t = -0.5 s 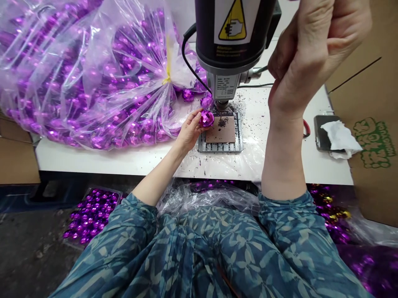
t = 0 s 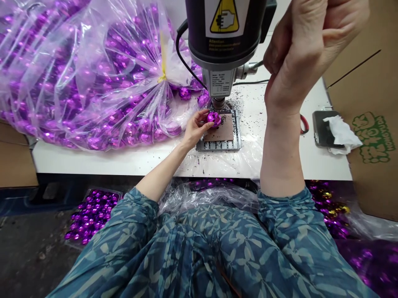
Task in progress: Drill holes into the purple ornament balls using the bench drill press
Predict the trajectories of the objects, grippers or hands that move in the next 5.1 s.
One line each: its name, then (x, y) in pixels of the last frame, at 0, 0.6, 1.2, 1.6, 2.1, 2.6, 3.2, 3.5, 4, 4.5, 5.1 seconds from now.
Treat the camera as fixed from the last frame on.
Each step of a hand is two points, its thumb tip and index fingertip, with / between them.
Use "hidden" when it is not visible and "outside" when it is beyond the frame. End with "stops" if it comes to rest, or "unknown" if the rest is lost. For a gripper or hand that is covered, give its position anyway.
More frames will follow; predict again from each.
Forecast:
drill press feed lever: (260, 64) (260, 64) (254, 73) (253, 77) (255, 72) (258, 64) (254, 60) (256, 57) (257, 61) (258, 63) (259, 64)
purple ornament ball: (214, 119) (219, 123) (218, 123) (219, 123) (218, 123) (209, 193) hidden hidden hidden hidden hidden
purple ornament ball: (203, 99) (203, 99) (203, 99) (203, 99) (203, 99) (203, 99) (203, 99) (204, 97) (196, 117) (210, 120) (217, 122)
left hand: (214, 123)/(209, 111) (224, 132)/(218, 116) (224, 132)/(217, 117) (224, 132)/(216, 117) (224, 131)/(215, 117) (211, 199)/(213, 186) (191, 106)/(197, 100) (205, 106)/(208, 95) (187, 104)/(194, 103) (210, 121)/(203, 116) (221, 129)/(212, 117)
right hand: outside/(291, 26) outside/(293, 26) (297, 39)/(273, 40) (283, 76)/(262, 72) (299, 39)/(274, 50) outside/(301, 26) unknown

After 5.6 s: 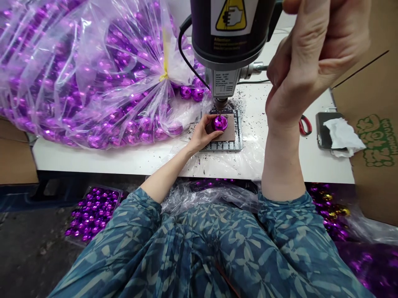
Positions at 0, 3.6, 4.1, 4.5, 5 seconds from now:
purple ornament ball: (198, 94) (209, 120) (217, 122) stops
left hand: (224, 132)/(218, 117) (207, 119)/(208, 112) (221, 130)/(216, 114) stops

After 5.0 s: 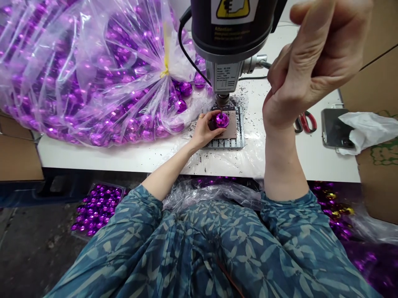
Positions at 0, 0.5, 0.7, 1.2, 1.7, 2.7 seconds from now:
drill press feed lever: (266, 65) (265, 71) (265, 71) (272, 61) (268, 58) (270, 54)
purple ornament ball: (222, 121) (222, 121) (222, 120) (217, 122) (204, 184) hidden
left hand: (224, 130)/(220, 112) (225, 130)/(220, 112) (224, 130)/(220, 112) (224, 129)/(213, 112) (206, 196)/(211, 188) (185, 90)/(190, 88)
right hand: (324, 11)/(295, 13) (295, 71)/(271, 65) (288, 81)/(274, 69) unknown

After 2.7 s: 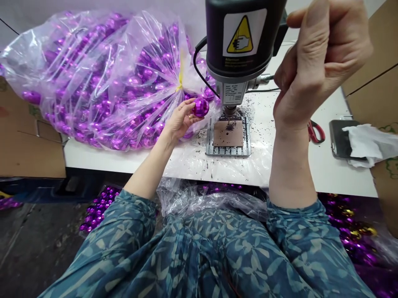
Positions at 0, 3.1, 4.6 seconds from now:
drill press feed lever: (270, 78) hidden (260, 79)
left hand: (196, 102)/(200, 100) (230, 158)/(241, 167) (216, 125)/(215, 121)

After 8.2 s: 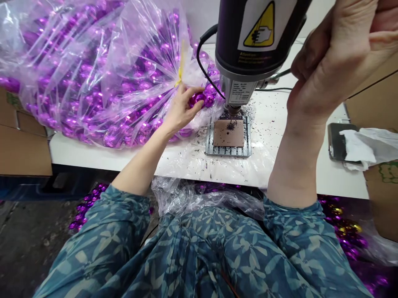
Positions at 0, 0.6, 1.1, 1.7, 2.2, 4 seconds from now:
drill press feed lever: (283, 74) (284, 75) (284, 75) (283, 84) (279, 88) (286, 74)
purple ornament ball: (198, 100) (221, 124) (229, 128) (230, 129) (230, 129) hidden
left hand: (203, 105)/(204, 97) (223, 124)/(217, 117) (232, 137)/(226, 122) (232, 138)/(227, 123) (232, 138)/(227, 123) (211, 101)/(210, 91)
right hand: outside outside/(338, 23) outside/(316, 57) (338, 48)/(310, 45) (304, 95)/(290, 84) outside

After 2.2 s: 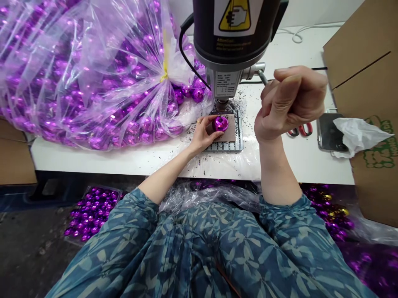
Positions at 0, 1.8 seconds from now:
drill press feed lever: (263, 78) (267, 62)
left hand: (224, 133)/(218, 118) (201, 96)/(199, 85)

